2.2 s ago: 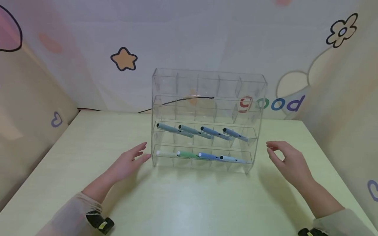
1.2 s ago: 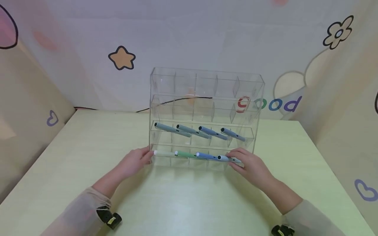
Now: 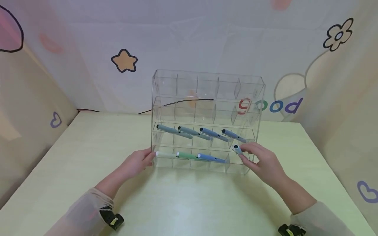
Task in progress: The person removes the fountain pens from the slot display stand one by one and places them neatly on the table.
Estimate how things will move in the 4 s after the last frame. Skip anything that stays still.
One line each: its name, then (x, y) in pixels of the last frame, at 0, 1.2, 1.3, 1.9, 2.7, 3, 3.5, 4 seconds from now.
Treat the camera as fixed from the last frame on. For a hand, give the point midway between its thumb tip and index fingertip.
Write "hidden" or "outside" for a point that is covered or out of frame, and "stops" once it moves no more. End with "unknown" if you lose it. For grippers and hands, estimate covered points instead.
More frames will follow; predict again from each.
light blue fountain pen: (240, 153) (259, 151) (260, 151) (263, 154) (260, 160) (260, 163) (256, 165) (253, 164)
right hand: (238, 152) (255, 141) (256, 141) (260, 143) (257, 147) (256, 150) (253, 152) (250, 153)

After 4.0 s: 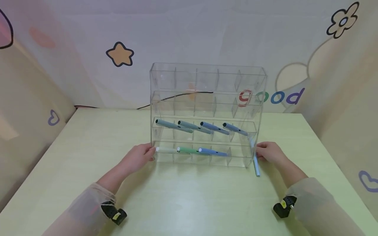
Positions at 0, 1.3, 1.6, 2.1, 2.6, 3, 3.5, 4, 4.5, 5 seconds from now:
blue fountain pen with white cap end: (213, 153) (213, 153) (213, 153) (213, 153) (213, 153) (213, 153) (212, 153) (215, 149) (219, 145) (224, 140)
right hand: (252, 146) (256, 140) (259, 137) (255, 139) (223, 149) (212, 149) (210, 152) (214, 148) (218, 146) (223, 141)

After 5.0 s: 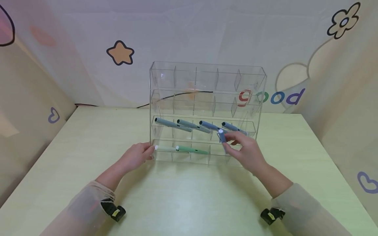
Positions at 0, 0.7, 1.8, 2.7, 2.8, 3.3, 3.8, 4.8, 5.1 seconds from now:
blue fountain pen with white cap end: (223, 139) (238, 137) (270, 140) (263, 155) (263, 155) (262, 156) (261, 156) stops
right hand: (222, 141) (236, 135) (268, 132) (259, 144) (259, 145) (257, 146) stops

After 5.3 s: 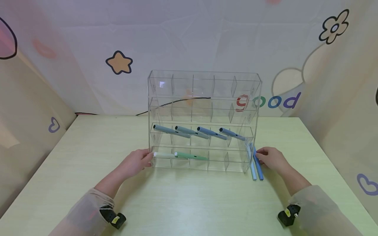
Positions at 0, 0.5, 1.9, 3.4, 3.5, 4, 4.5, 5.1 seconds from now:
right hand: (254, 152) (254, 152) (257, 152) (251, 148) (250, 148) (249, 152) (229, 153) (207, 153)

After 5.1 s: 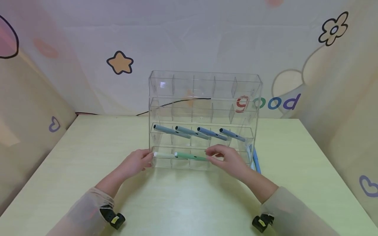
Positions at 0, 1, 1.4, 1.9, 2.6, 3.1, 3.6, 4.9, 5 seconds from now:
green fountain pen: (191, 157) (190, 156) (190, 157) (191, 157) (198, 150) (224, 147) (246, 153) (272, 162) (272, 162)
right hand: (207, 153) (191, 154) (191, 155) (190, 155) (198, 149) (223, 147) (243, 148) (265, 150) (265, 151)

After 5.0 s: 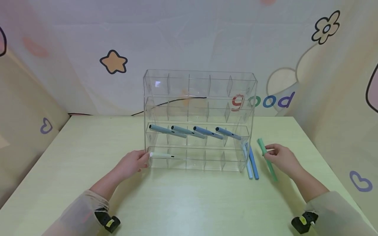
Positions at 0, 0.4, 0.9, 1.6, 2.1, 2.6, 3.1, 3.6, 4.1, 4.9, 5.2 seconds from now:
green fountain pen: (268, 160) (266, 161) (266, 163) (262, 161) (259, 161) (258, 160) (259, 161) (260, 165) stops
right hand: (261, 149) (260, 153) (260, 154) (257, 153) (255, 152) (255, 152) (255, 152) (258, 152) (256, 147) (247, 143) (232, 147)

